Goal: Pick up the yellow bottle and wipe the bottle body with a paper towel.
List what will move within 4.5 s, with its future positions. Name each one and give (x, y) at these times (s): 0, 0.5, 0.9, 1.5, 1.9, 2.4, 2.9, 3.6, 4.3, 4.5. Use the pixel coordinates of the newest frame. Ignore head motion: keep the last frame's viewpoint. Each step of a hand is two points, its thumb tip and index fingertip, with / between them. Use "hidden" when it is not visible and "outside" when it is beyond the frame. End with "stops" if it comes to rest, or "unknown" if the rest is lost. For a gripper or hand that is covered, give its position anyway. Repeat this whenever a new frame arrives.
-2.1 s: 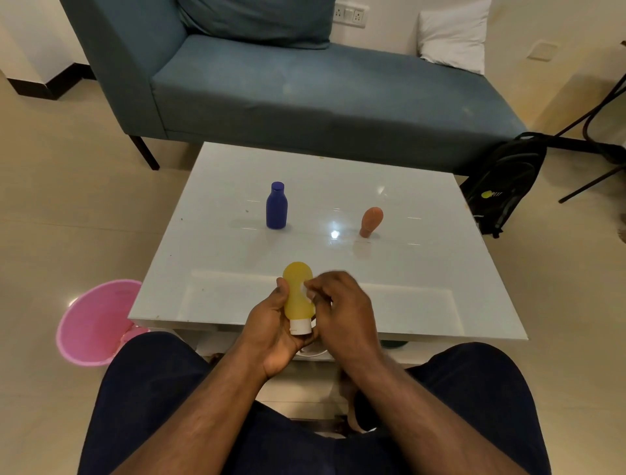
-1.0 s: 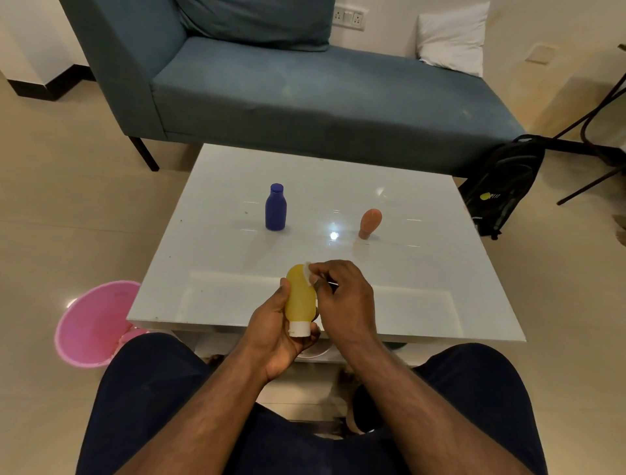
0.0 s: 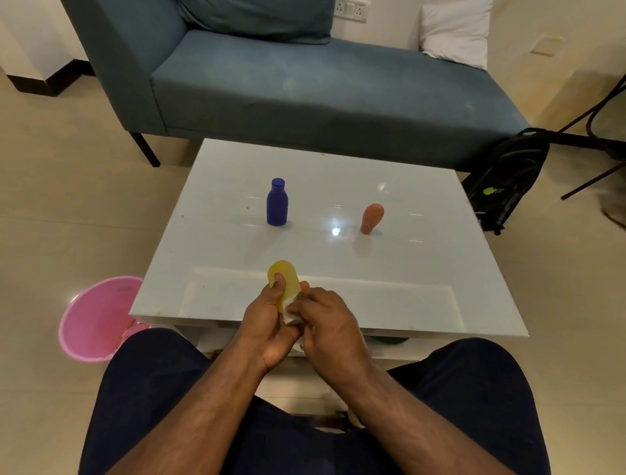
yellow bottle with white cap: (287, 290) (293, 295) (294, 296) (297, 301) (295, 302) (294, 304) (286, 306) (287, 308) (290, 318) (281, 316)
crumpled white paper towel: (290, 310) (301, 296) (303, 291) (303, 275) (301, 266) (311, 285) (295, 302) (299, 308) (299, 316) (286, 323)
left hand: (283, 276)/(302, 282) (289, 278)/(310, 284) (293, 278)/(312, 281) (303, 278)/(317, 287) (291, 271)/(309, 288) (296, 279)/(306, 285) (287, 279)/(308, 279) (274, 279)/(302, 293) (285, 290)/(309, 306) (293, 292)/(310, 309)
right hand: (302, 319)/(287, 310) (312, 308)/(299, 295) (313, 293)/(302, 288) (317, 276)/(303, 270) (316, 268)/(302, 259) (322, 286)/(313, 280) (304, 306)/(292, 300) (311, 307)/(298, 296) (310, 321)/(300, 309) (295, 332)/(283, 322)

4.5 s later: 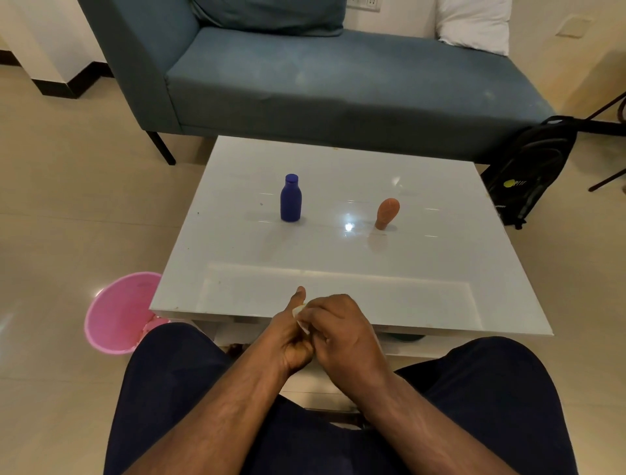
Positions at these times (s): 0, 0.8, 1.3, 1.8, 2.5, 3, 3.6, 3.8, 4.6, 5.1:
yellow bottle with white cap: (296, 312) (303, 307) (307, 304) (308, 314) (318, 313) (314, 312) (313, 305) (310, 303) (313, 313) (308, 287)
crumpled white paper towel: (301, 319) (315, 305) (314, 294) (307, 301) (327, 299) (322, 292) (315, 289) (310, 290) (314, 282) (301, 312)
left hand: (308, 288)/(325, 305) (302, 285)/(317, 295) (296, 277)/(315, 271) (291, 270)/(327, 272) (316, 277)/(328, 288) (316, 277)/(327, 285) (285, 267)/(328, 287) (283, 267)/(326, 285) (286, 269)/(331, 287) (297, 269)/(324, 280)
right hand: (310, 329)/(298, 318) (324, 306)/(316, 297) (319, 296)/(309, 288) (314, 305)/(304, 294) (338, 294)/(330, 288) (327, 292)/(323, 284) (329, 301)/(319, 282) (315, 307)/(307, 290) (316, 307)/(310, 281) (309, 316)/(296, 306)

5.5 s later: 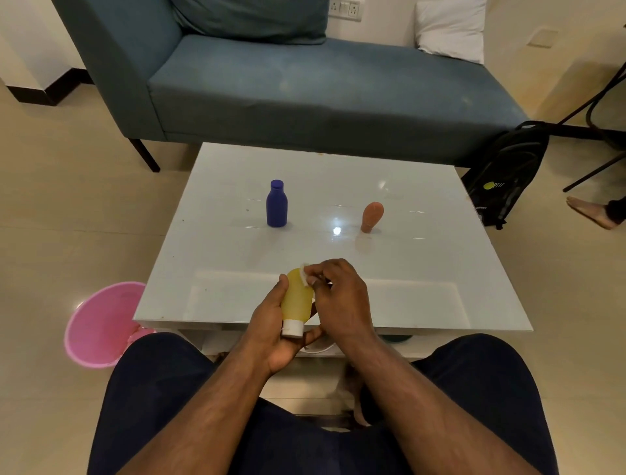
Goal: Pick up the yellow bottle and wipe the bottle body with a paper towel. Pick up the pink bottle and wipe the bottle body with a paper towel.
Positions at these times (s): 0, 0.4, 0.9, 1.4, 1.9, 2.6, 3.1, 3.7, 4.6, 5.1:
yellow bottle with white cap: (296, 303) (289, 299) (282, 300) (280, 302) (307, 301) (309, 305) (321, 288) (318, 237) (321, 210) (321, 210)
crumpled white paper towel: (305, 275) (297, 313) (286, 313) (287, 310) (314, 282) (324, 302) (350, 273) (350, 262) (353, 267) (355, 265)
left hand: (288, 277)/(309, 282) (281, 276)/(309, 286) (274, 280)/(297, 291) (277, 284)/(291, 289) (307, 287)/(318, 276) (304, 285)/(319, 290) (317, 285)/(324, 281) (314, 238)/(309, 231) (318, 213)/(319, 203) (312, 225)/(308, 217)
right hand: (315, 280)/(306, 273) (302, 307)/(298, 299) (298, 315)/(286, 307) (299, 321)/(289, 311) (326, 281)/(315, 274) (322, 294)/(315, 288) (353, 271)/(350, 255) (349, 256)/(351, 248) (353, 262)/(354, 253) (354, 260)/(355, 253)

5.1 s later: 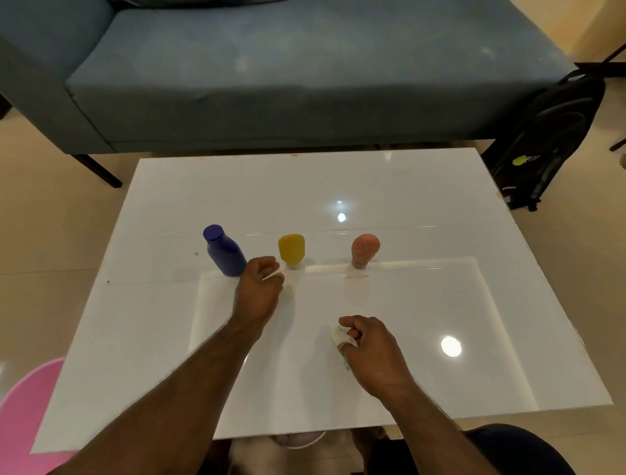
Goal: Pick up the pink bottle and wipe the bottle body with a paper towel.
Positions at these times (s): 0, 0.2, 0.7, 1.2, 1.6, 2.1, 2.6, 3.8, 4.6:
pink bottle: (364, 250) (364, 250) (364, 250) (335, 290) (295, 352) (254, 455) (261, 473) (273, 474) (284, 471)
crumpled white paper towel: (342, 339) (348, 335) (351, 334) (357, 341) (354, 383) (333, 468) outside outside (276, 442)
left hand: (279, 275)/(274, 262) (306, 284)/(304, 277) (354, 255)/(359, 224) (333, 272)/(331, 265) (272, 333)/(297, 335) outside/(270, 450) outside/(271, 459) (214, 466)/(285, 450) (237, 474)/(293, 469)
right hand: (340, 333)/(341, 316) (345, 328)/(347, 314) (352, 332)/(351, 313) (351, 340)/(351, 322) (350, 384)/(348, 360) (326, 459)/(328, 438) outside outside/(245, 471) (299, 455)/(275, 433)

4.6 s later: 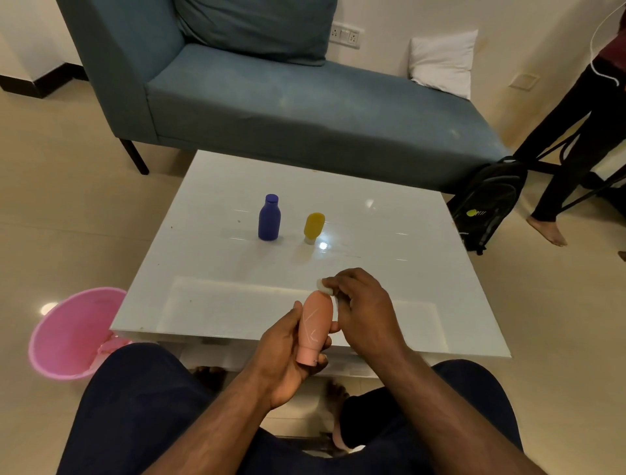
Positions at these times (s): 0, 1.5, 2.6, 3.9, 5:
pink bottle: (314, 327) (308, 323) (310, 332) (303, 320) (298, 319)
crumpled white paper towel: (325, 287) (313, 317) (312, 299) (296, 337) (300, 334)
left hand: (298, 306)/(324, 318) (292, 303)/(320, 316) (284, 299)/(322, 306) (291, 303)/(313, 314) (284, 304)/(307, 313)
right hand: (337, 294)/(325, 282) (320, 337)/(312, 318) (315, 316)/(311, 295) (309, 353)/(295, 336) (311, 351)/(299, 336)

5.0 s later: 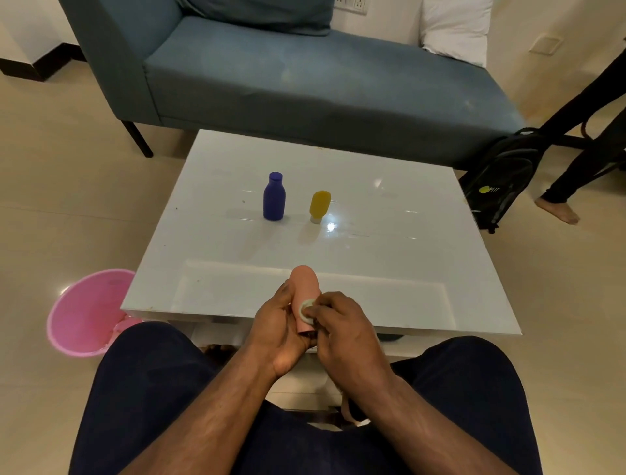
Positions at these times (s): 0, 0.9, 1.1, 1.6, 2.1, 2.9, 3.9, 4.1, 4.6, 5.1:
pink bottle: (304, 298) (308, 303) (313, 309) (304, 314) (307, 307) (301, 305) stops
crumpled white paper towel: (306, 311) (304, 305) (319, 275) (299, 300) (316, 282) (297, 293) (319, 279) (306, 297) (306, 298) (316, 284)
left hand: (290, 283)/(313, 291) (290, 280)/(324, 290) (294, 278)/(327, 287) (290, 278)/(326, 286) (306, 282)/(317, 286) (286, 275)/(323, 290) (295, 278)/(321, 296) (293, 277)/(321, 292) stops
right hand: (317, 328)/(305, 314) (312, 319)/(304, 300) (319, 289)/(314, 271) (303, 320)/(295, 301) (324, 285)/(314, 277) (300, 326)/(294, 299) (326, 291)/(316, 277) (317, 315)/(307, 298) (308, 307)/(305, 299) (322, 286)/(316, 279)

